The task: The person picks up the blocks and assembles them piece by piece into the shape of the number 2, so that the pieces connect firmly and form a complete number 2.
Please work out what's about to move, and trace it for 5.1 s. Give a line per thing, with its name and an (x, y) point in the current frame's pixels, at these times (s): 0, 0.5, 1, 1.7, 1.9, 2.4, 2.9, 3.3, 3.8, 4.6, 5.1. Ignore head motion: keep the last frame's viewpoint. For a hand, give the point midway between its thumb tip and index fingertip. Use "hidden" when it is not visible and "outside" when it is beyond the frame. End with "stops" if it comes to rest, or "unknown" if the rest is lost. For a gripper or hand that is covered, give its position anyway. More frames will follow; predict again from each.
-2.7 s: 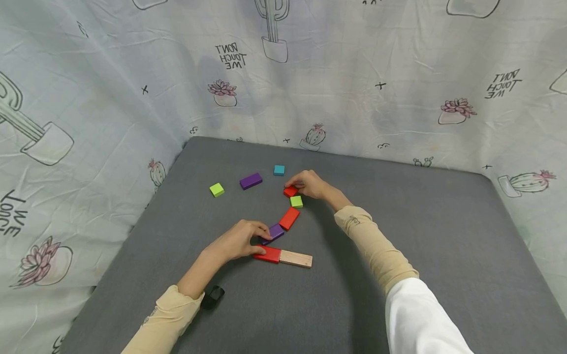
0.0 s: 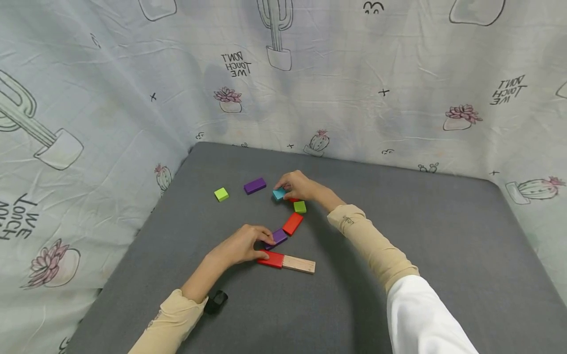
right hand: (276, 194) (277, 196) (277, 197) (278, 197) (278, 197) (270, 178) (251, 186) (274, 191) (278, 194) stops

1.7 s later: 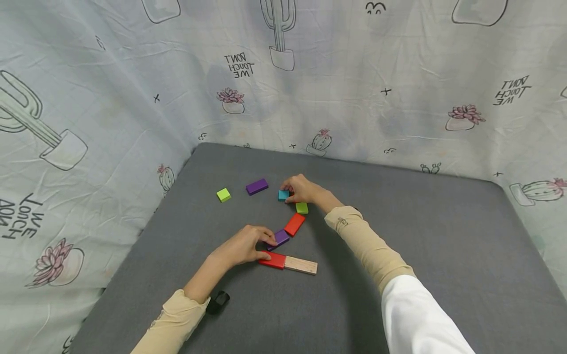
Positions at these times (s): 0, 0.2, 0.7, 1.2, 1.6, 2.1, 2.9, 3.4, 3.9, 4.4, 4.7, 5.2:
right hand: (280, 197) (279, 197) (272, 178) (253, 186) (276, 191) (280, 194) (281, 194) (281, 194) (280, 195) (284, 179) (282, 177) (254, 183)

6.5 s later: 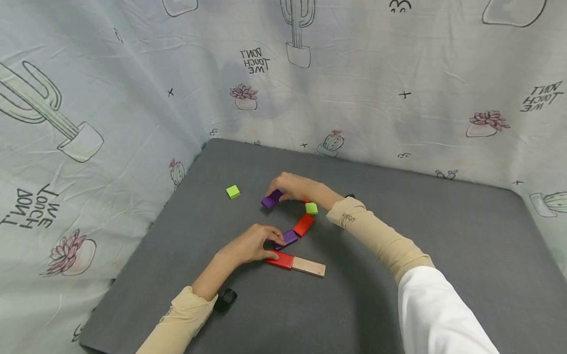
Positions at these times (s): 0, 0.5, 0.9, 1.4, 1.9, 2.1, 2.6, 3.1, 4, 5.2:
right hand: (268, 200) (271, 202) (272, 202) (272, 201) (274, 201) (274, 201) (273, 201) (273, 201) (275, 199) (232, 186)

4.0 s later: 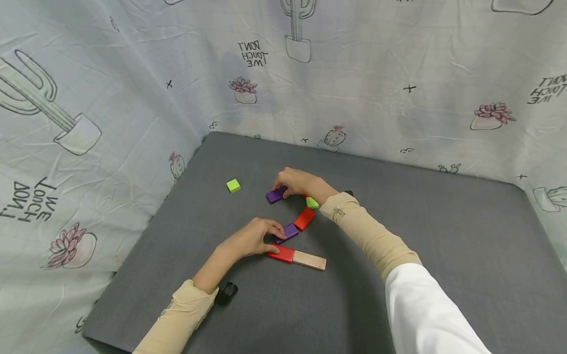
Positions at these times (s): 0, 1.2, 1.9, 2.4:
lime green square block: (233, 186) (233, 186) (233, 202) (256, 199)
right hand: (274, 195) (231, 181) (227, 203) (251, 201)

